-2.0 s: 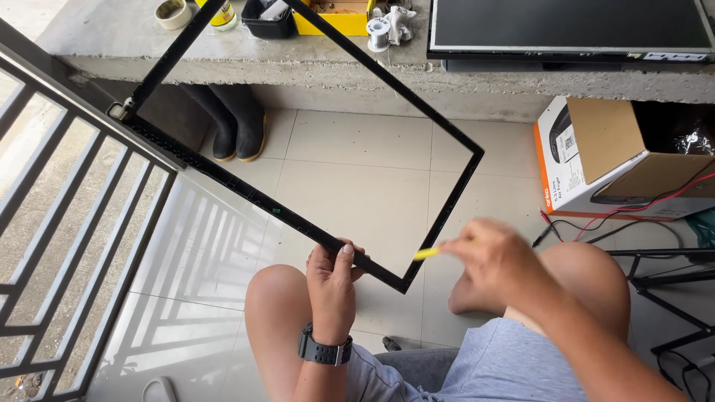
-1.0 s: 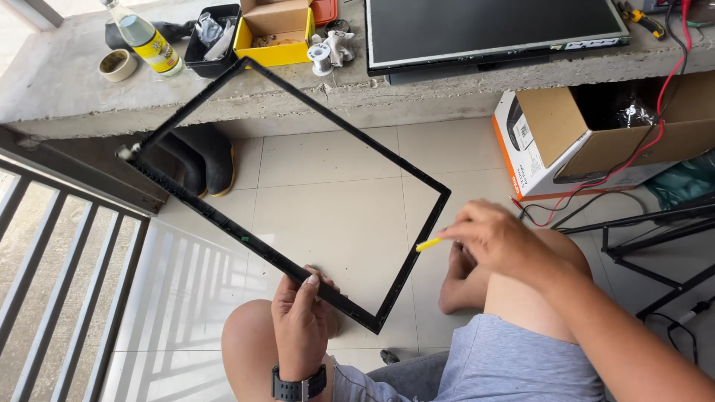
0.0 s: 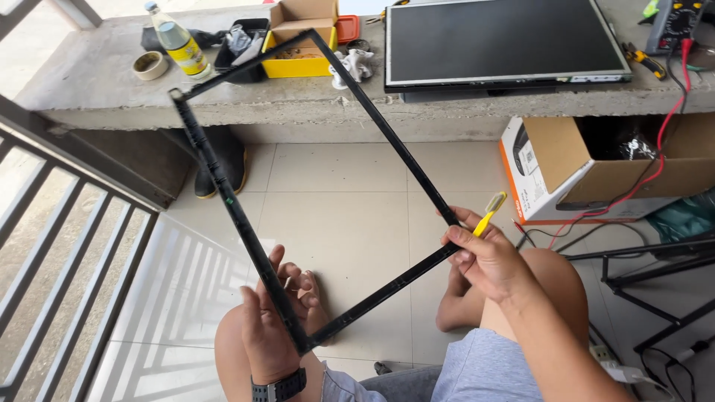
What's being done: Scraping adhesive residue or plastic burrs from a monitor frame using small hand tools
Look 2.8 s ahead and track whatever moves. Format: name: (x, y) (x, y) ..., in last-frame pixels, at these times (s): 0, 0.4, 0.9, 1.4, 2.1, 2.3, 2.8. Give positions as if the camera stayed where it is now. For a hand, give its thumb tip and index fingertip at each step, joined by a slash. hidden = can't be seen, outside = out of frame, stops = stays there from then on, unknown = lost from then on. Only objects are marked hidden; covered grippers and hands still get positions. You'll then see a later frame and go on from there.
black plastic monitor frame: (313, 184) (294, 127) (291, 144) (300, 170) (333, 167) (326, 172) (288, 166)
yellow toothbrush: (486, 220) (444, 231) (433, 257) (344, 302) (307, 309) (317, 309) (460, 288)
left hand: (241, 288)/(280, 248) (264, 300)/(263, 267) (242, 307)/(254, 296) (243, 308)/(253, 298) (243, 311)/(253, 300) (242, 309)/(253, 299) (212, 317)/(226, 305)
right hand: (453, 233)/(444, 209) (408, 238)/(409, 211) (408, 265)/(409, 234) (342, 319)/(325, 285) (336, 309)/(317, 306) (348, 312)/(323, 305) (490, 294)/(467, 286)

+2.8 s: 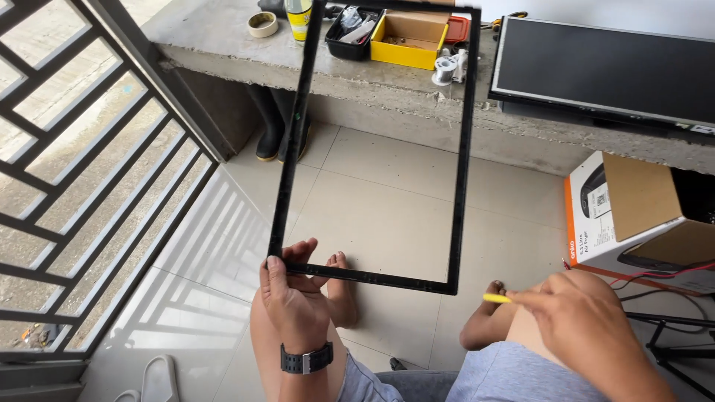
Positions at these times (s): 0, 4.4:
black plastic monitor frame: (378, 140) (482, 171)
left hand: (273, 259)/(288, 252) (394, 216)/(408, 208)
right hand: (536, 312)/(512, 300) (549, 165)/(526, 146)

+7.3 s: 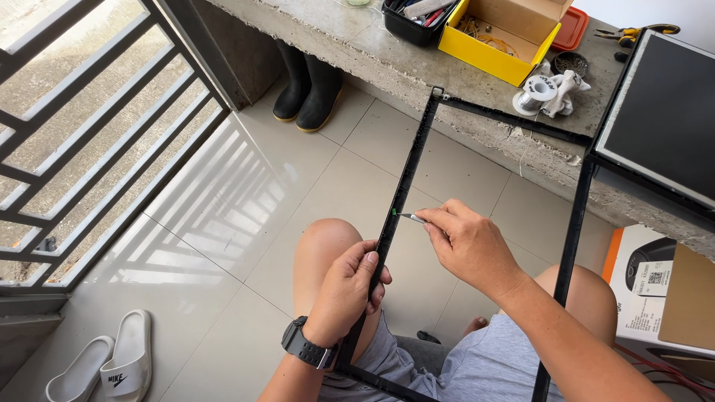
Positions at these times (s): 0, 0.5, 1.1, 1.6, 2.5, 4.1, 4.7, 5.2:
black plastic monitor frame: (481, 252) (482, 252) (483, 252) (482, 252) (481, 254) hidden hidden (463, 206)
small silver craft knife: (417, 218) (420, 216) (416, 224) (416, 224) (417, 225) outside hidden hidden
right hand: (433, 226)/(420, 216) (435, 227)/(420, 217) (434, 229)/(420, 221) (433, 234)/(419, 226) (432, 236)/(418, 226) outside outside outside

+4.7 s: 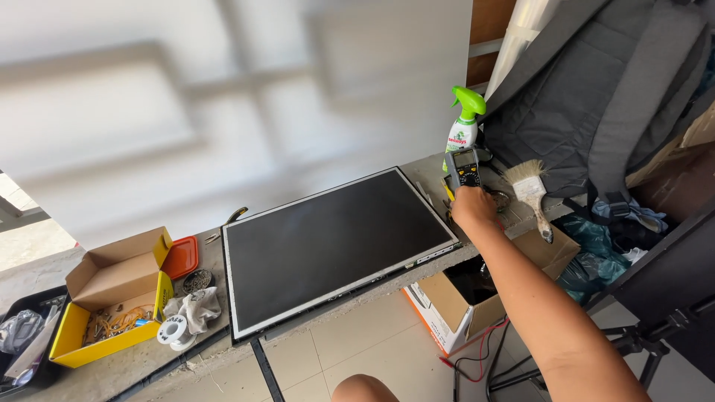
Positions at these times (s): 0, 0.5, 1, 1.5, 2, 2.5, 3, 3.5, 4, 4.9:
yellow toothbrush: (450, 193) (468, 183) outside outside outside (195, 383) outside outside outside outside
right hand: (455, 201)/(455, 201) (473, 208)/(475, 193) outside outside outside (223, 386)/(221, 387) outside outside outside outside

